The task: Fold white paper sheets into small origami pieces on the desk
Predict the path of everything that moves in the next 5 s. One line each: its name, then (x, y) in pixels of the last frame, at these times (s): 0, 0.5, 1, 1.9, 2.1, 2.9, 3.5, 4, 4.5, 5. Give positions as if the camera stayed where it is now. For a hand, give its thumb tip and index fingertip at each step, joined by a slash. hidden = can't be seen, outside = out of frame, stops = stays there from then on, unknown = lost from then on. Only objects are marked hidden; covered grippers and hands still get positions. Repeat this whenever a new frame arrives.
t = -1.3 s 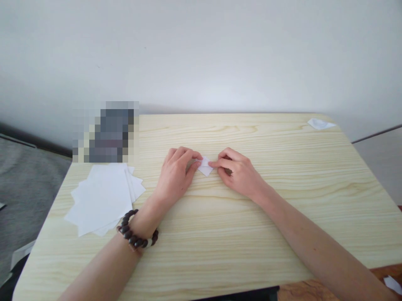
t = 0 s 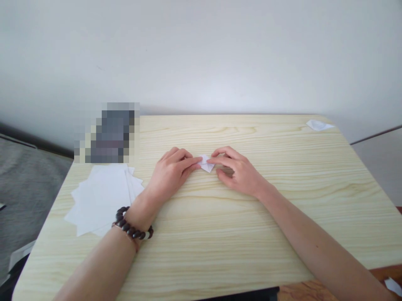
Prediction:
left hand: (200, 166)/(203, 159) (205, 171)/(204, 161) (205, 169)/(204, 160) (206, 166)/(206, 166) (204, 165)/(203, 173) (203, 169)/(204, 166) (201, 168)/(205, 168) (202, 172)/(203, 172) (203, 168)/(202, 164) (206, 167)/(204, 167)
right hand: (220, 171)/(206, 164) (219, 168)/(206, 165) (213, 172)/(206, 163) (217, 164)/(211, 163) (212, 164)/(211, 164) (213, 167)/(211, 167) (219, 168)/(206, 171) (223, 166)/(210, 166) (214, 165)/(208, 163) (213, 170)/(211, 164)

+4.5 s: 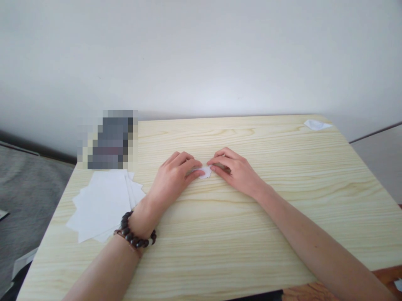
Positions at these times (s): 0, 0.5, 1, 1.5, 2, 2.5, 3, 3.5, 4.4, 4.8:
small white folded paper boat: (206, 171) (208, 172) (208, 162) (203, 158) (206, 163) (208, 165) (205, 166) (207, 164) stops
left hand: (202, 171)/(201, 167) (205, 170)/(203, 170) (203, 162)/(198, 157) (204, 161)/(202, 152) (206, 165)/(205, 154) (204, 169)/(210, 156) (202, 169)/(206, 164) (199, 167)/(201, 154) (200, 169)/(202, 154) (209, 162)/(207, 157)
right hand: (213, 167)/(207, 165) (212, 173)/(210, 167) (216, 164)/(214, 166) (211, 170)/(206, 168) (213, 167)/(211, 164) (212, 167)/(209, 164) (210, 170)/(207, 168) (217, 164)/(212, 163) (221, 164)/(212, 163) (217, 167)/(212, 167)

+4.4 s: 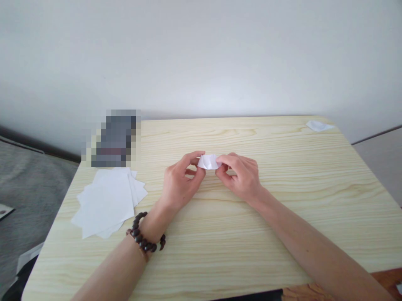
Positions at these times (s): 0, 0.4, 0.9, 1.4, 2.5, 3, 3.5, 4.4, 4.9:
small white folded paper boat: (209, 162) (210, 162) (211, 167) (210, 165) (210, 167) stops
left hand: (202, 168)/(204, 153) (211, 162)/(209, 157) (211, 169)/(209, 164) (212, 170)/(208, 161) (209, 170)/(207, 164) (210, 168)/(206, 165) (210, 169)/(208, 164) (207, 166)/(205, 168) (205, 164)/(204, 166)
right hand: (223, 164)/(214, 162) (218, 166)/(214, 166) (216, 168)/(214, 163) (216, 165)/(217, 166) (218, 166)/(214, 165) (217, 168)/(214, 168) (216, 168)/(214, 166) stops

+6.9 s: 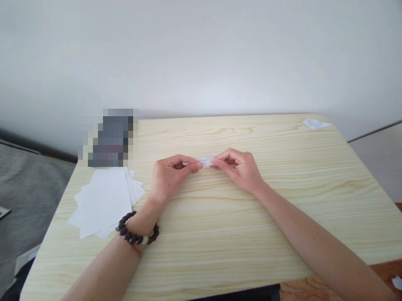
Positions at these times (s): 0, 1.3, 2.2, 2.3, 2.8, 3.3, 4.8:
left hand: (203, 164)/(198, 162) (205, 168)/(206, 165) (198, 167)/(202, 163) (198, 166)/(202, 160) (199, 168)/(206, 167) (196, 168)/(205, 168) (205, 168)/(201, 170)

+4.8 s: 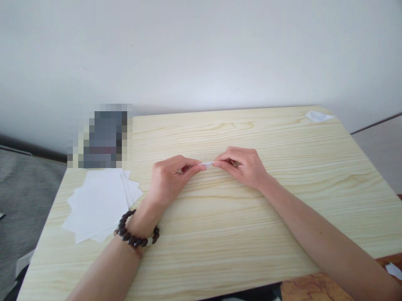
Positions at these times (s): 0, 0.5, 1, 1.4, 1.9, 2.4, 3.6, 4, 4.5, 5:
left hand: (205, 167)/(201, 169) (201, 165)/(201, 161) (206, 169)/(207, 168) (205, 172)/(207, 173) (202, 168)/(206, 166) (202, 168)/(204, 170) (200, 164)/(199, 164) (204, 167)/(205, 165) (203, 165)/(201, 158) (201, 165)/(203, 160)
right hand: (215, 164)/(217, 166) (222, 153)/(221, 160) (214, 169)/(214, 170) (213, 172)/(211, 174) (220, 166)/(216, 167) (217, 166)/(216, 168) (216, 164)/(216, 166) (215, 166)/(213, 167) (217, 159)/(211, 156) (219, 163)/(213, 154)

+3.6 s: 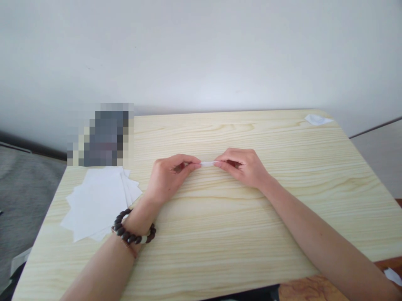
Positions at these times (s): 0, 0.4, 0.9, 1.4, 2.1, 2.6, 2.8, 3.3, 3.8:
left hand: (199, 164)/(199, 164) (204, 168)/(205, 166) (203, 166)/(201, 158) (200, 165)/(203, 160) (199, 168)/(201, 170) (201, 171)/(205, 165) (201, 172)/(206, 171) (202, 174)/(202, 172) (199, 171)/(200, 171)
right hand: (216, 165)/(216, 167) (214, 166)/(213, 168) (217, 160)/(211, 157) (219, 163)/(213, 155) (218, 171)/(213, 167) (216, 171)/(214, 172) (215, 172)/(212, 172) stops

